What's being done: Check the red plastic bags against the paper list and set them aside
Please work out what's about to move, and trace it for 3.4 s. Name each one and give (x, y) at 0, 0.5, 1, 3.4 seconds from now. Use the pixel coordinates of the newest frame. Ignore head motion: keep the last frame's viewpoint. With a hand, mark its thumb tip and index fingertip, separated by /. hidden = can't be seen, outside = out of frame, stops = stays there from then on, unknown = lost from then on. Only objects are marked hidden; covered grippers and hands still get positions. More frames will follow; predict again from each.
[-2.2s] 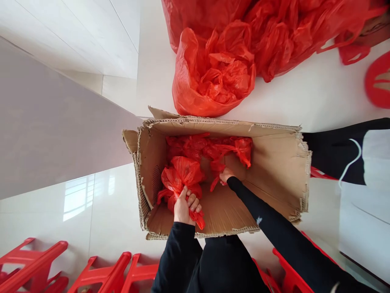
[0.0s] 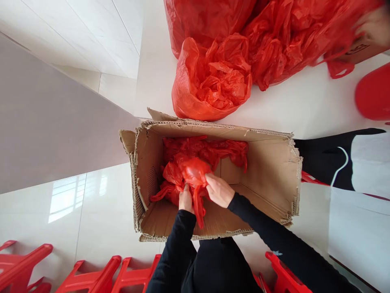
left hand: (189, 180)/(191, 182) (194, 177)/(195, 177) (195, 176)/(192, 176) (188, 182)/(182, 196)
right hand: (209, 184)/(204, 185) (196, 189)/(194, 188) (203, 180)/(199, 187) (234, 152)/(233, 153)

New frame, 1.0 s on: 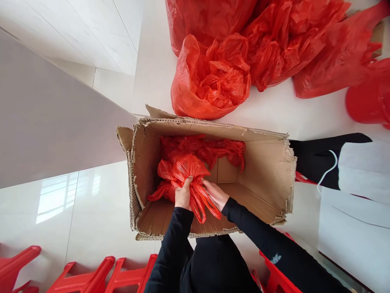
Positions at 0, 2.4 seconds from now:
bunch of knotted red plastic bags: (182, 176) (173, 176)
left hand: (193, 175)/(190, 175) (187, 180)/(180, 194)
right hand: (202, 178)/(197, 185) (232, 151)/(230, 152)

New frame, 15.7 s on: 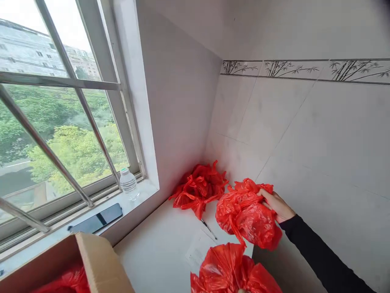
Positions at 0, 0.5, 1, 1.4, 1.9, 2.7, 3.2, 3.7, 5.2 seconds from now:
bunch of knotted red plastic bags: hidden (206, 178) (206, 180) (206, 181) (206, 186) (224, 189) (235, 191) (245, 195) (250, 186)
bunch of knotted red plastic bags: (247, 214) (212, 157) (208, 163) (213, 166) (213, 166) hidden hidden hidden hidden
right hand: (257, 192)/(264, 196) (212, 150)/(214, 151) (211, 161)/(211, 161) (219, 171)/(216, 162) (212, 178)/(203, 167) unknown

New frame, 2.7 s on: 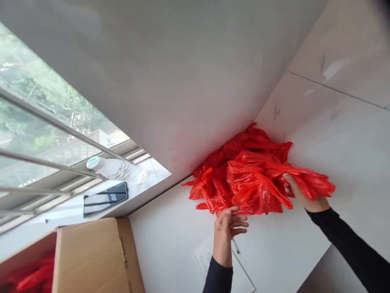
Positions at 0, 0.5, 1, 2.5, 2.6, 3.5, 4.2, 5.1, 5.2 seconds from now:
bunch of knotted red plastic bags: (266, 192) (287, 201) (300, 206) (320, 198) (316, 199) stops
left hand: (230, 211)/(238, 212) (193, 247)/(188, 245) unknown

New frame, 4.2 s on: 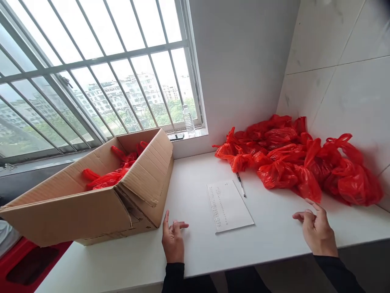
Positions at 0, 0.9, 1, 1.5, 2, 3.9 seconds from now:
open cardboard box with printed text: (104, 191) (104, 191) (104, 191) (146, 170) (135, 174) (137, 175)
left hand: (175, 218)/(178, 214) (183, 215)/(181, 210) (183, 215)/(181, 211) (177, 185)/(175, 183) (175, 186)/(172, 178) (171, 172)/(168, 162)
right hand: (306, 212)/(306, 200) (307, 216)/(301, 203) (307, 215)/(302, 203) (255, 190)/(253, 187) (243, 181)/(243, 176) (245, 180)/(244, 179)

